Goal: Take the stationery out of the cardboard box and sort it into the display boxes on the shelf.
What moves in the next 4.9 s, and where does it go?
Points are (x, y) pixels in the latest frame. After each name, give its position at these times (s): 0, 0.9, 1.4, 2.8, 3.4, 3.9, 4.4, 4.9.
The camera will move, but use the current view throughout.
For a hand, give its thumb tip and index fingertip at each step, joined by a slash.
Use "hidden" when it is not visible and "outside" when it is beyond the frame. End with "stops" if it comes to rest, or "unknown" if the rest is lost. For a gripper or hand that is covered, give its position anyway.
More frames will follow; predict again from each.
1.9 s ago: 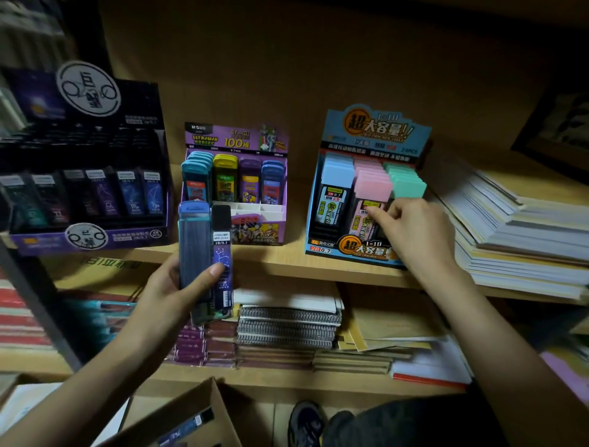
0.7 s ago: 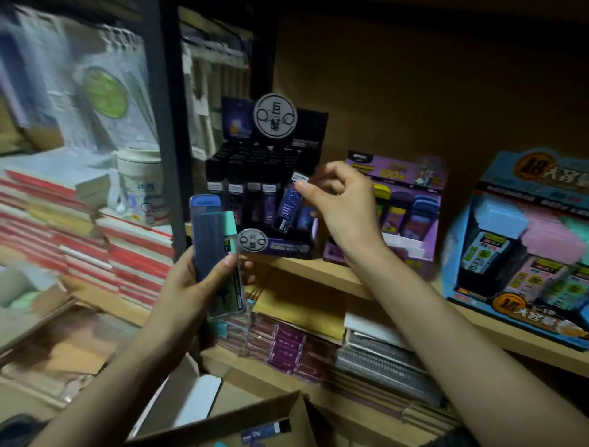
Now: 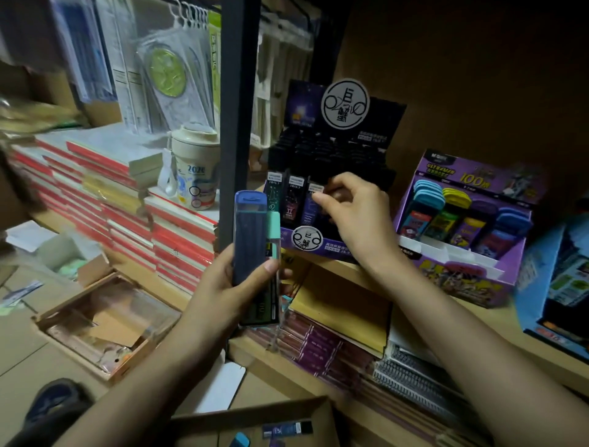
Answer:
blue-capped cartoon lead case: (250, 238) (377, 241) (452, 247) (503, 234) stops
mint-capped lead case: (271, 267) (297, 301) (343, 292) (360, 304) (370, 302) outside outside outside
left hand: (271, 268)/(271, 245) (323, 308)/(310, 275) (348, 284)/(356, 266) (365, 297)/(368, 278) (376, 298)/(385, 274) (546, 342)/(548, 312) (587, 374)/(583, 330) outside
right hand: (316, 191)/(322, 193) (379, 205)/(369, 187) (461, 207)/(464, 203) (512, 227)/(519, 212) (378, 257)/(374, 251) outside outside outside

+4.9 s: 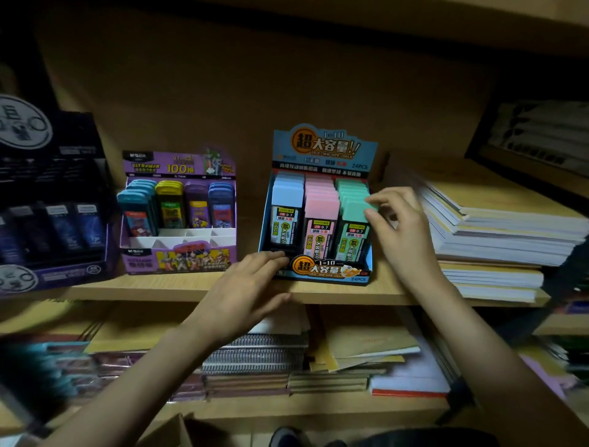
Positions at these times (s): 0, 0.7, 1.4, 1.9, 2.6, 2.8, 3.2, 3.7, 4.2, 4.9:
yellow cartoon lead case: hidden outside outside outside outside outside outside (43, 382) (104, 190) (154, 198)
left hand: (292, 293)/(292, 255) outside outside outside outside outside outside (34, 429)/(47, 403) outside/(6, 305) (9, 323)/(14, 316)
right hand: (368, 211)/(365, 202) outside outside outside outside outside (107, 415)/(107, 414) (93, 336)/(89, 343) (139, 166)/(137, 169) (160, 187)/(168, 161)

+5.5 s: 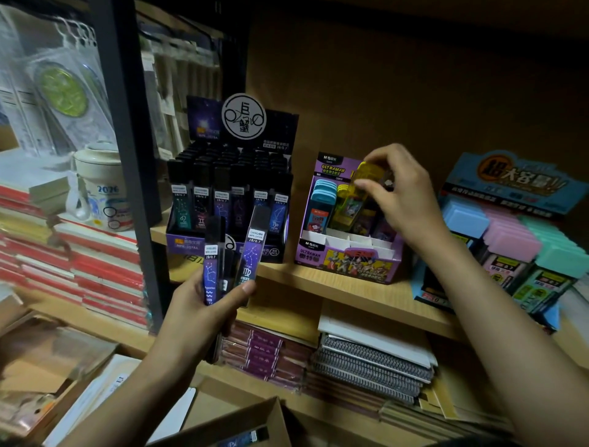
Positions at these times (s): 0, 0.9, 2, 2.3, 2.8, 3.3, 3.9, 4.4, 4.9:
yellow cartoon lead case: (356, 197) (344, 212) (343, 223) stops
slim violet lead case with black cap: (252, 248) (250, 251) (254, 198) (236, 204) (239, 209) stops
slim purple lead case with black cap: (211, 263) (209, 266) (185, 265) (177, 261) (183, 261) (200, 261) (268, 188) (259, 212) (257, 212)
slim blue lead case with black cap: (226, 274) (226, 277) hidden hidden hidden hidden (179, 294) (182, 292) (192, 295)
left hand: (249, 291)/(244, 273) (247, 293)/(241, 275) (184, 250)/(210, 269) (170, 264)/(195, 269) (175, 268)/(196, 272) (186, 277)/(205, 272) (167, 268)/(185, 270) (167, 270)/(189, 268) (181, 272)/(196, 272)
right hand: (355, 181)/(364, 163) (341, 206)/(346, 181) (263, 185)/(263, 175) (239, 188)/(237, 177) (237, 195)/(249, 205) (200, 242)/(199, 243) (268, 169)/(263, 160) (263, 194)/(262, 191) (249, 196)/(250, 213)

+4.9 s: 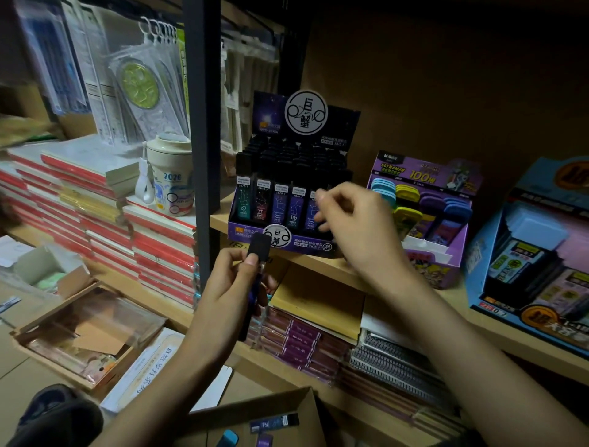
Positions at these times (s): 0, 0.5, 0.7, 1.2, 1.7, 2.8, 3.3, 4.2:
slim blue lead case with black cap: (253, 281) (344, 211) (342, 201) (337, 206) (329, 210) (329, 210) (329, 210) hidden
left hand: (251, 259)/(261, 259) (302, 216)/(305, 183) (317, 189)/(326, 153) (306, 190)/(315, 152) (263, 180)/(247, 148) (309, 273)/(316, 238) (231, 399)/(236, 382) outside
right hand: (315, 191)/(313, 208) (364, 173)/(356, 171) (360, 175)/(354, 165) (348, 177)/(345, 163) (337, 189)/(345, 157) (406, 210)/(403, 200) (312, 389)/(309, 386) outside

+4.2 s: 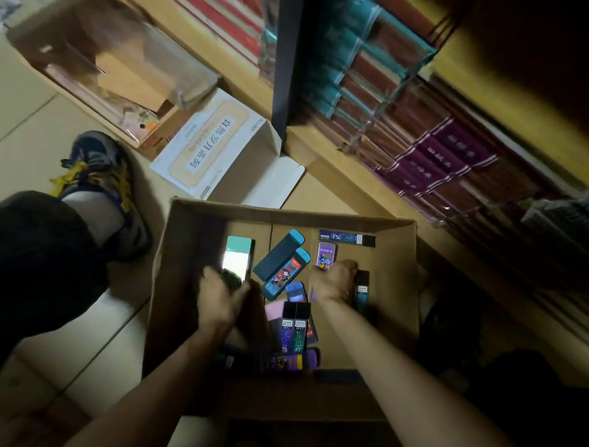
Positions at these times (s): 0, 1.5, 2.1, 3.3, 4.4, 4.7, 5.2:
mint-capped lead case: (235, 265) (289, 264) (372, 297) hidden hidden hidden hidden
purple cartoon lead case: (324, 265) (337, 298) (410, 299) hidden hidden hidden hidden
blue-capped cartoon lead case: (299, 304) (325, 285) (376, 258) hidden hidden hidden hidden
slim green lead case with black cap: (300, 329) (322, 333) (367, 321) hidden hidden hidden hidden
left hand: (246, 284)/(217, 273) (296, 275)/(290, 262) (376, 283)/(371, 268) unknown
right hand: (314, 265)/(341, 266) (319, 299)/(323, 291) (389, 283)/(383, 266) unknown

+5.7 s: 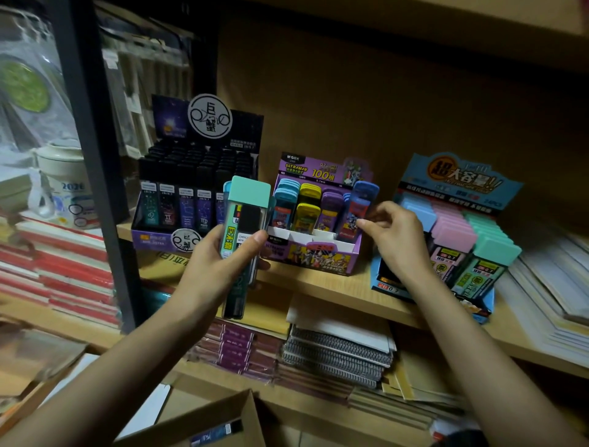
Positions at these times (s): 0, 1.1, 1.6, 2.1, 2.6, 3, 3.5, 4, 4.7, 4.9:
mint-capped lead case: (243, 221) (274, 242) (430, 223) (496, 269) (499, 272) (483, 272) (485, 276) stops
blue-capped cartoon lead case: (355, 213) (355, 225) (355, 225) (355, 225) (355, 225) (355, 225) (355, 225) (355, 225) hidden hidden
teal cartoon lead case: hidden hidden (332, 253) (376, 266) (391, 272) (388, 273) (385, 263) (333, 254) (284, 202) (284, 203)
teal lead case: hidden hidden (311, 247) (357, 257) (371, 262) (367, 264) (364, 254) (310, 251) (221, 233) (227, 237)
slim green lead case with black cap: (241, 265) (260, 293) (301, 293) (347, 306) (362, 313) (359, 313) (354, 307) (295, 304) (208, 280) (212, 285)
left hand: (260, 237)/(260, 226) (287, 271)/(286, 257) (327, 272)/(329, 261) (375, 288)/(371, 275) (390, 294)/(385, 280) (385, 294)/(381, 280) (384, 289)/(377, 272) (323, 287)/(324, 269) (228, 253)/(239, 250) (234, 258)/(245, 252)
right hand: (357, 219)/(362, 218) (295, 225)/(292, 214) (462, 203)/(465, 194) (518, 253)/(525, 241) (525, 258)/(536, 239) (506, 262)/(512, 241) (507, 257)/(513, 237) (344, 247)/(344, 241) (297, 186)/(297, 177) (298, 190)/(302, 176)

